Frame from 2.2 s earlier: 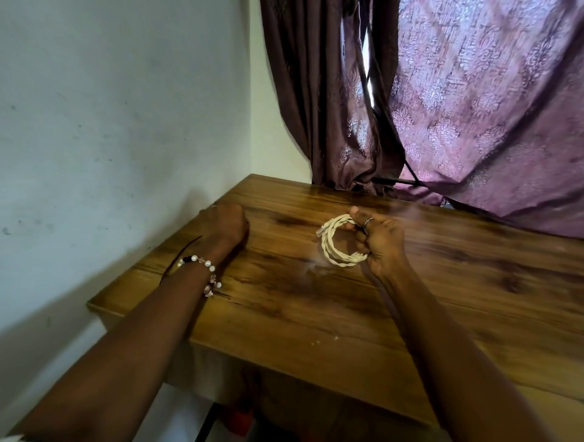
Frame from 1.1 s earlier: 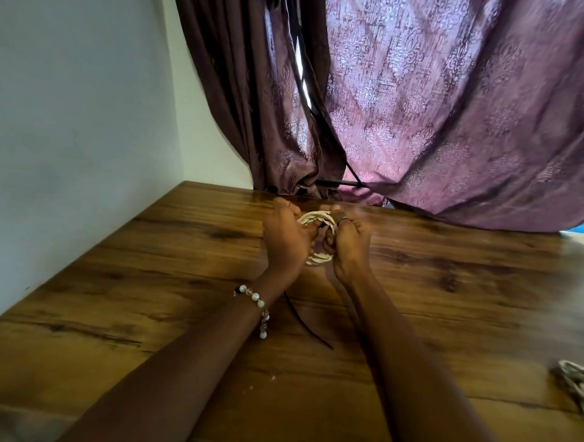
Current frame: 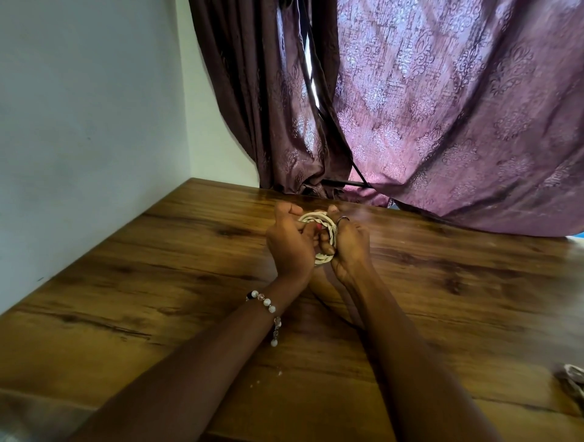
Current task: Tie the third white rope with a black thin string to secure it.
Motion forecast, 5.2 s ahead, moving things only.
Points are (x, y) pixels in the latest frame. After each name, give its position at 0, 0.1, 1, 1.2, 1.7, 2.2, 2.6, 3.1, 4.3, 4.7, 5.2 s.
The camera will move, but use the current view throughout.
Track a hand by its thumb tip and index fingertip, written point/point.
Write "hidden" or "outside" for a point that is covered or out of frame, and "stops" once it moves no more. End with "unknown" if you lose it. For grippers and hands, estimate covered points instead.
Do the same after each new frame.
coiled white braided cable: (316, 237) (317, 238) (327, 248) (327, 250) (321, 254) (327, 253) (326, 253) (323, 255) (324, 259) (332, 267) (332, 269)
thin black string: (319, 300) (320, 300) (322, 227) (318, 224) (295, 220) (312, 248) (322, 255) (321, 258) (320, 262) (317, 272) (319, 276)
left hand: (312, 223)/(300, 211) (313, 223)/(301, 210) (302, 218)/(312, 214) (306, 203)/(311, 206) (264, 183)/(271, 178) (312, 204)/(322, 213) (321, 222)/(325, 222) (317, 216)/(317, 229) (321, 216)/(319, 218) (323, 215)/(325, 216) (325, 214)/(325, 214)
right hand: (330, 208)/(321, 222) (329, 209)/(322, 224) (338, 217)/(345, 214) (340, 217)/(339, 213) (327, 216)/(328, 213) (335, 217)/(331, 212) (336, 215)/(329, 209) (332, 214)/(321, 212) (327, 217)/(317, 218) (322, 227)/(317, 233) (318, 231)/(313, 234)

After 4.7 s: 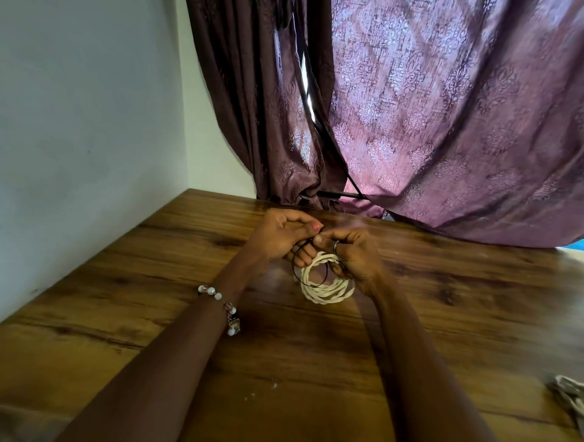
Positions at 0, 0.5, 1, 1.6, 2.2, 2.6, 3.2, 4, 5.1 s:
coiled white braided cable: (327, 278) (326, 280) (324, 290) (317, 280) (311, 279) (318, 273) (317, 270) (331, 281) (303, 247)
thin black string: (312, 283) (313, 287) (292, 236) (306, 247) (301, 235) (332, 207) (354, 215) (364, 211) (292, 265)
left hand: (318, 227)/(320, 228) (319, 226)/(320, 226) (251, 196)/(256, 203) (292, 219)/(300, 226) (295, 209)/(302, 219) (327, 245)/(329, 245) (328, 231)/(328, 234) (341, 248)/(338, 253) (309, 237)/(309, 222)
right hand: (317, 239)/(312, 244) (313, 242)/(308, 245) (306, 250)/(301, 258) (304, 236)/(303, 254) (299, 242)/(294, 245) (323, 237)/(316, 236) (348, 216)/(346, 212) (360, 215)/(352, 212) (340, 232)/(325, 229)

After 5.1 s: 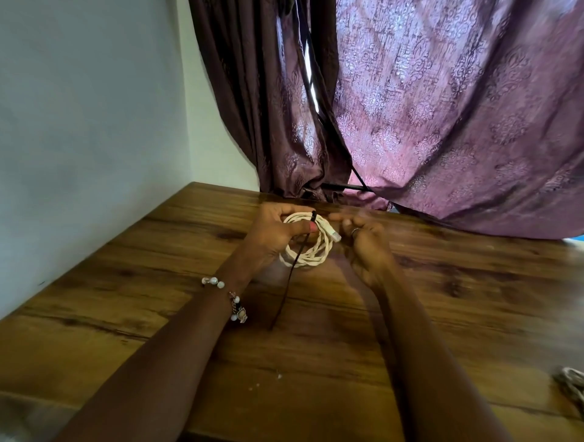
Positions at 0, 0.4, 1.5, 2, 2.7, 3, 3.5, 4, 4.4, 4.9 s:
coiled white braided cable: (308, 240) (325, 249) (313, 261) (306, 256) (302, 245) (315, 243) (324, 247) (318, 265) (315, 266) (312, 257)
thin black string: (297, 257) (311, 261) (339, 232) (334, 229) (319, 243) (306, 237) (326, 220) (335, 240) (335, 239) (325, 227)
left hand: (313, 229)/(313, 214) (327, 224)/(330, 214) (329, 234)/(334, 234) (315, 229)/(319, 221) (311, 228)/(307, 222) (316, 225)/(317, 217) (325, 223)/(324, 211) (329, 245)/(332, 239) (332, 247)/(331, 240) (321, 237)/(325, 226)
right hand: (344, 224)/(329, 221) (327, 245)/(322, 239) (346, 231)/(343, 213) (325, 233)/(319, 204) (341, 202)/(332, 204) (339, 248)/(324, 238) (325, 240)/(318, 237) (344, 239)/(340, 232) (346, 236)/(332, 218) (336, 235)/(327, 220)

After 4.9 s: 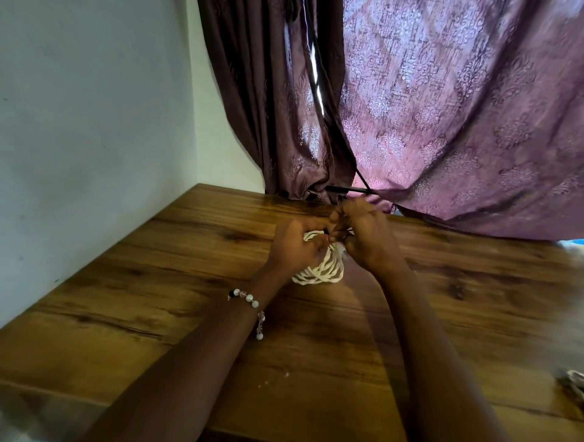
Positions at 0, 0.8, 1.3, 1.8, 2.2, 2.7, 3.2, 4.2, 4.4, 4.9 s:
coiled white braided cable: (318, 258) (314, 243) (328, 249) (330, 251) (324, 253) (319, 255) stops
thin black string: (331, 229) (315, 225) (335, 224) (335, 224) (336, 225) (329, 232) (329, 235) (328, 236) stops
left hand: (327, 239)/(331, 228) (320, 226)/(318, 213) (333, 225)/(335, 215) (335, 228)/(336, 218) (334, 233)/(332, 224) (325, 243)/(322, 229) (326, 246)/(325, 231) (328, 247)/(324, 232) (328, 247)/(325, 233) (328, 249)/(319, 237)
right hand: (342, 236)/(333, 222) (353, 212)/(343, 209) (338, 250)/(327, 240) (342, 232)/(336, 224) (347, 233)/(341, 220) (336, 235)/(338, 223) (350, 238)/(337, 224) (341, 240)/(332, 235) (341, 239)/(333, 235) (354, 237)/(336, 222)

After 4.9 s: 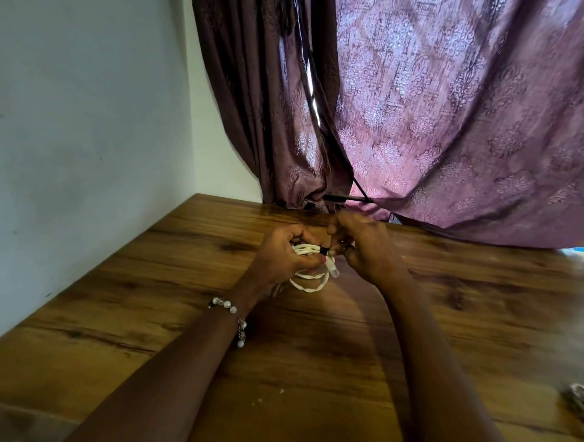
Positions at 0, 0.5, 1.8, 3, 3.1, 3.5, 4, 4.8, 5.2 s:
thin black string: (326, 251) (324, 254) (324, 249) (321, 247) (321, 245) (319, 244) (321, 245) (320, 243) (315, 240)
left hand: (324, 261)/(315, 248) (323, 265)/(319, 250) (321, 261)/(319, 246) (321, 259)/(317, 244) (320, 256)/(316, 241) (320, 255)/(315, 241) (321, 256)/(316, 243) (319, 254)/(316, 239) (315, 249)/(312, 236)
right hand: (350, 247)/(331, 233) (342, 252)/(326, 235) (335, 251)/(331, 246) (334, 242)/(329, 251) (335, 241)/(331, 248) (334, 238)/(324, 245) (334, 239)/(324, 244) (335, 239)/(324, 242) (335, 237)/(326, 240)

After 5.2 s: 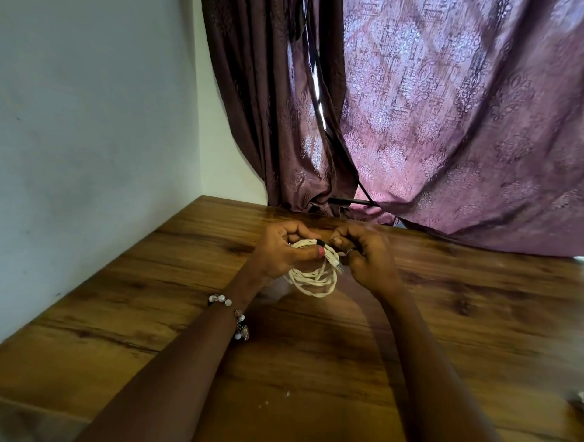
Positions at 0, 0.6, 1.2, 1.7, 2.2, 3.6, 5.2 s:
right hand: (340, 240)/(332, 243) (341, 237)/(334, 237) (336, 239)/(330, 234) (335, 234)/(335, 236) (333, 241)/(335, 241) (331, 240)/(331, 231) (338, 246)/(332, 240)

